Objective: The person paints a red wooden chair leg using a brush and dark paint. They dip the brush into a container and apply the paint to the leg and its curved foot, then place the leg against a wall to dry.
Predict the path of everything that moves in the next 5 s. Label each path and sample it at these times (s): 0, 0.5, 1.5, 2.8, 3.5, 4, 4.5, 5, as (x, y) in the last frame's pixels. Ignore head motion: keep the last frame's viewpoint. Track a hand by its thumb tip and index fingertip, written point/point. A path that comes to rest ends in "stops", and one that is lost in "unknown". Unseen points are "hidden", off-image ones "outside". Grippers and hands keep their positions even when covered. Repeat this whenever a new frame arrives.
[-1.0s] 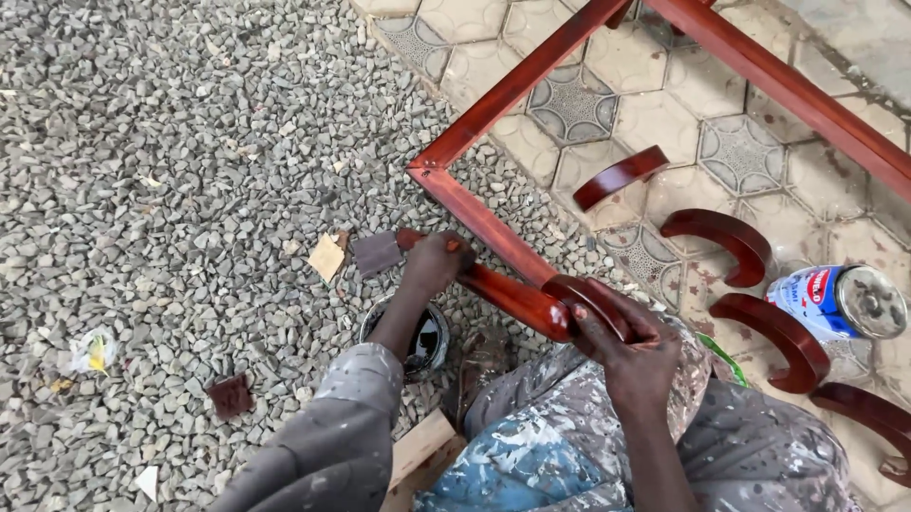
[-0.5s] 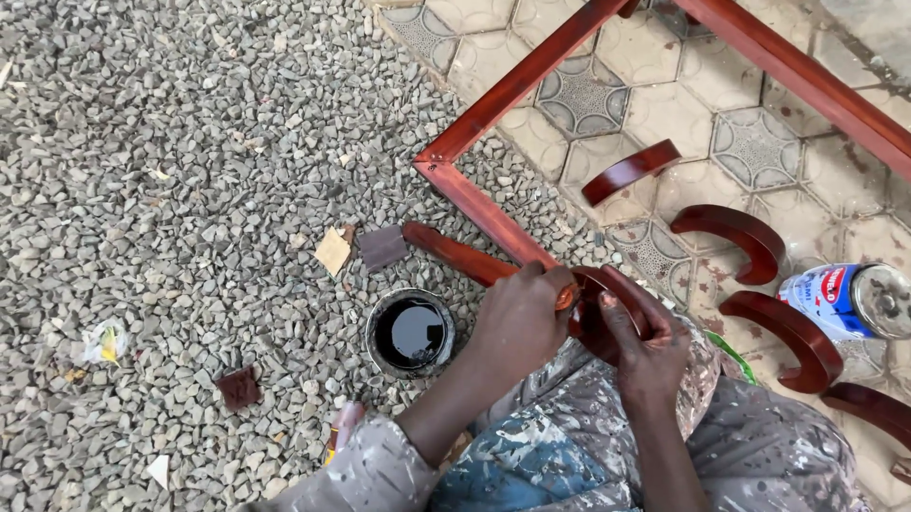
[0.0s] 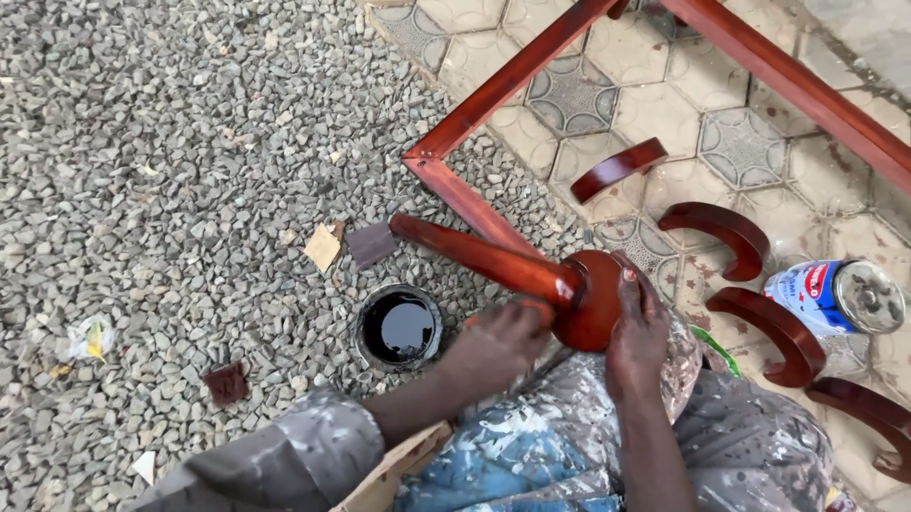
red wooden chair leg with round foot: (524, 274) (520, 266) (523, 267) (521, 278) (512, 263) (512, 279) (530, 287) (520, 292)
small orange-handled paintbrush: (532, 309) (457, 252) (497, 239) (424, 255) (515, 302) (544, 323) (550, 323) (523, 250)
left hand: (533, 332)/(541, 323) (474, 262)/(478, 251) (505, 245)/(509, 234) (431, 251)/(434, 251) (531, 310)/(536, 301) (559, 334)/(552, 323) (563, 334)/(558, 330) (533, 236)/(530, 234)
right hand: (613, 240)/(630, 259) (628, 268)/(633, 272) (619, 236)/(629, 247) (637, 307)/(627, 292) (632, 302)/(626, 290) (641, 293)/(615, 271) (657, 317)/(623, 274) (655, 293)/(595, 274)

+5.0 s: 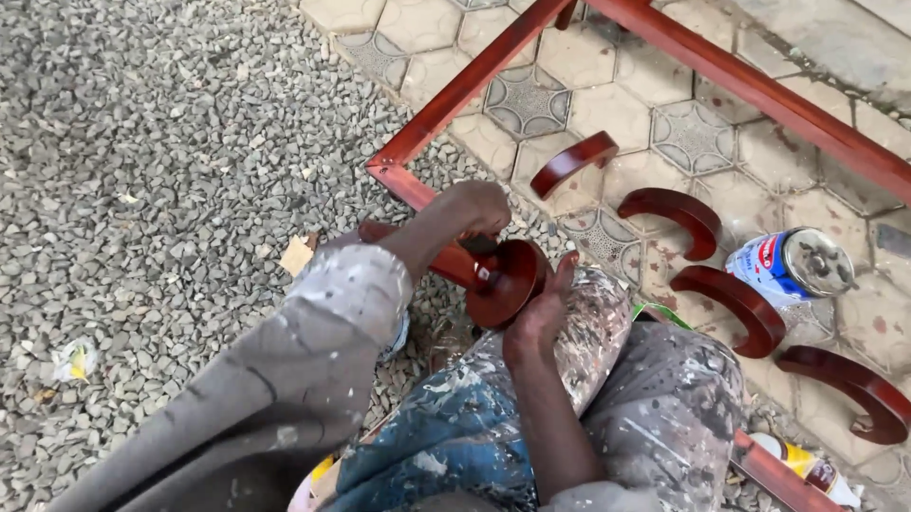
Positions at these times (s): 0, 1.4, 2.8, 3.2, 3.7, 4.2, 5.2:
red wooden chair leg with round foot: (461, 266) (460, 256) (478, 255) (462, 240) (474, 245) (467, 241) (481, 246)
small orange-handled paintbrush: (481, 242) (426, 261) (493, 221) (521, 232) (471, 247) (465, 243) (507, 201)
left hand: (488, 227)/(487, 228) (436, 294)/(445, 281) (509, 218)/(500, 225) (529, 238)/(517, 248) (484, 246)/(478, 235) (459, 276)/(471, 266) (517, 199)/(510, 211)
right hand: (577, 257)/(528, 246) (597, 265)/(538, 250) (610, 252)/(542, 230) (605, 257)/(548, 233) (609, 252)/(546, 230) (599, 249)/(537, 226) (619, 255)/(556, 227)

